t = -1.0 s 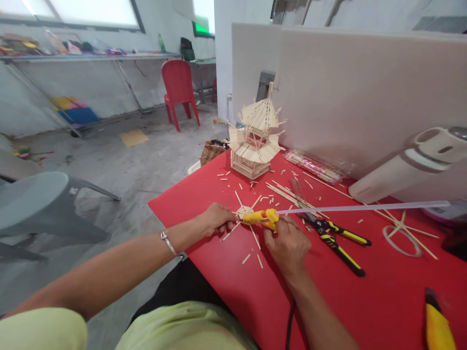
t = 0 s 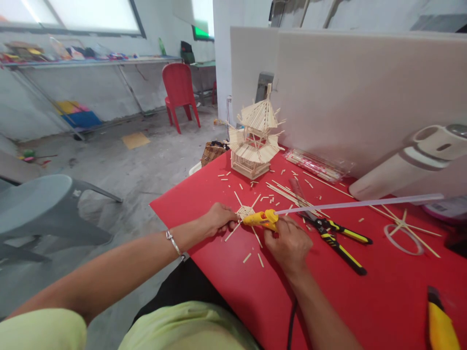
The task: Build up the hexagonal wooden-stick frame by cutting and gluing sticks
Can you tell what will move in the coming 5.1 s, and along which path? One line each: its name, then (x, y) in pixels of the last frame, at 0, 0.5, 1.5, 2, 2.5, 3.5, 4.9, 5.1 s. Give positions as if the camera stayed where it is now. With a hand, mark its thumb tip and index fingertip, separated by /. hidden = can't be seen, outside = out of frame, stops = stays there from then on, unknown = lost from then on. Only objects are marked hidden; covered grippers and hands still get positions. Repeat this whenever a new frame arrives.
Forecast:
yellow hot glue gun: (263, 220) (267, 217) (323, 262) (327, 272) stops
left hand: (243, 217)/(236, 223) (241, 218)/(236, 224) (241, 220)/(234, 224) (239, 217)/(230, 223) (238, 217)/(230, 225) (237, 218)/(232, 223) (236, 221)/(233, 224) (233, 221)/(233, 223)
right hand: (275, 225)/(275, 219) (276, 224)/(278, 219) (296, 264)/(298, 258) (253, 236)/(253, 242) stops

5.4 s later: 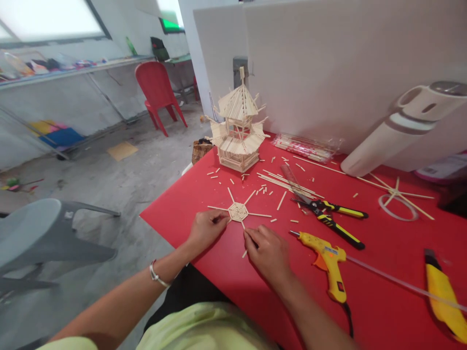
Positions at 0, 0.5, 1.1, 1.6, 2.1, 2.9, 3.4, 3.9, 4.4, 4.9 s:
hexagonal wooden-stick frame with six spokes: (238, 212) (238, 212) (238, 211) (238, 211) (237, 211) (235, 208) (227, 200) (226, 193) (216, 185) (218, 190)
short wooden stick piece: hidden hidden hidden hidden hidden (256, 251) (247, 247) (250, 250) (253, 253) (253, 253)
left hand: (226, 219)/(229, 220) (227, 219)/(229, 217) (226, 217)/(229, 216) (218, 210)/(217, 215) (214, 211)/(213, 219) (211, 204)/(210, 209) (200, 200)/(199, 206) (195, 196)/(195, 201) (189, 191)/(189, 196) (190, 194)/(190, 199)
right hand: (249, 233)/(247, 237) (249, 232)/(245, 232) (249, 233)/(245, 233) (248, 233)/(246, 233) (255, 228)/(251, 225) (267, 256)/(263, 249) (243, 257)/(247, 241) (212, 203)/(218, 208) (259, 221)/(256, 226) (231, 203)/(236, 209)

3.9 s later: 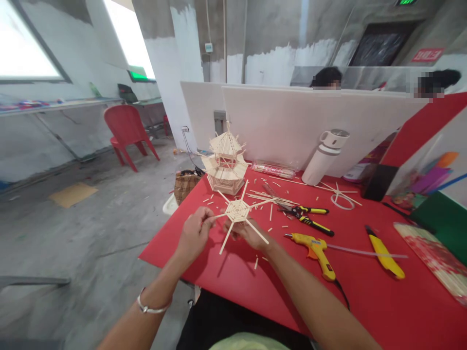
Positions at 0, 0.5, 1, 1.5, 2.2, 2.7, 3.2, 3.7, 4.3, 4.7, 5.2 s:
hexagonal wooden-stick frame with six spokes: (237, 210) (224, 206) (227, 210) (229, 209) (228, 208) (215, 212) (209, 205) (203, 205) (209, 206) (210, 206) (221, 204)
left hand: (212, 217)/(211, 223) (202, 216)/(201, 221) (204, 218)/(203, 224) (207, 217)/(207, 223) (207, 217)/(207, 223) (194, 222)/(194, 227) (190, 218)/(190, 223) (184, 218)/(183, 222) (190, 219)/(190, 224) (191, 219)/(190, 224) (199, 216)/(198, 222)
right hand: (228, 221)/(229, 226) (267, 227)/(264, 234) (244, 217)/(245, 223) (231, 225)/(232, 223) (225, 220)/(227, 224) (259, 243)/(261, 248) (223, 281)/(222, 249) (217, 237)/(221, 218) (215, 239)/(222, 219) (218, 229)/(224, 213) (218, 224)/(218, 210)

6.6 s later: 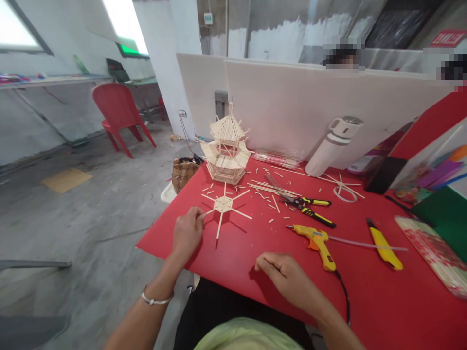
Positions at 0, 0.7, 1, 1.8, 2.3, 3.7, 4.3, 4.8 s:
hexagonal wooden-stick frame with six spokes: (223, 204) (230, 218) (230, 218) (230, 217) (226, 217) (225, 217) (224, 217) (221, 216)
left hand: (203, 214)/(202, 219) (250, 250)/(255, 269) (244, 247)/(239, 247) (216, 216)/(218, 216) (212, 209)/(213, 212) (211, 208)/(211, 215) (210, 214)/(211, 220) (208, 213)/(209, 218)
right hand: (258, 260)/(260, 279) (255, 244)/(260, 265) (252, 248)/(250, 228) (260, 184)/(266, 193) (265, 175)/(260, 172) (233, 232)/(235, 210) (241, 229)/(241, 217) (235, 231)/(236, 222)

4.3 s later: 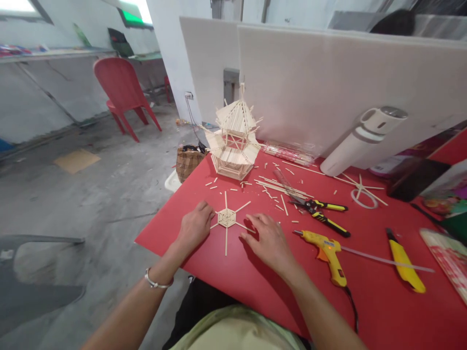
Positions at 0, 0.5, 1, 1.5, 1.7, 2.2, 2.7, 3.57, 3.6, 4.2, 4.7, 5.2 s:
left hand: (212, 213)/(212, 218) (209, 211)/(210, 216) (208, 211)/(209, 216) (206, 211)/(208, 215) (207, 211)/(208, 215) (208, 210)/(208, 214) (209, 209)/(208, 211) (209, 210)/(209, 213) (209, 210)/(209, 213) (204, 213)/(206, 215) (188, 217)/(189, 221) (265, 251)/(252, 250)
right hand: (244, 232)/(245, 218) (238, 234)/(239, 223) (243, 225)/(244, 228) (243, 225)/(244, 228) (247, 222)/(248, 219) (330, 226)/(330, 200) (349, 226)/(347, 214) (252, 232)/(253, 232) (252, 231)/(253, 234) (258, 233)/(259, 236) (248, 238)/(248, 229) (261, 252)/(257, 242)

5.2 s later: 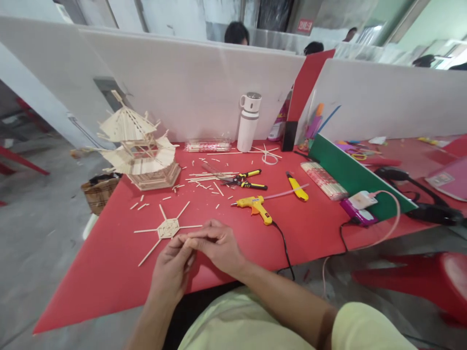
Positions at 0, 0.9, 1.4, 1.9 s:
left hand: (196, 238)/(192, 245) (381, 177)/(386, 167) (393, 174)/(387, 162) (368, 184)/(376, 165)
right hand: (190, 241)/(188, 235) (423, 166)/(401, 173) (363, 148)/(364, 145) (352, 153)/(355, 150)

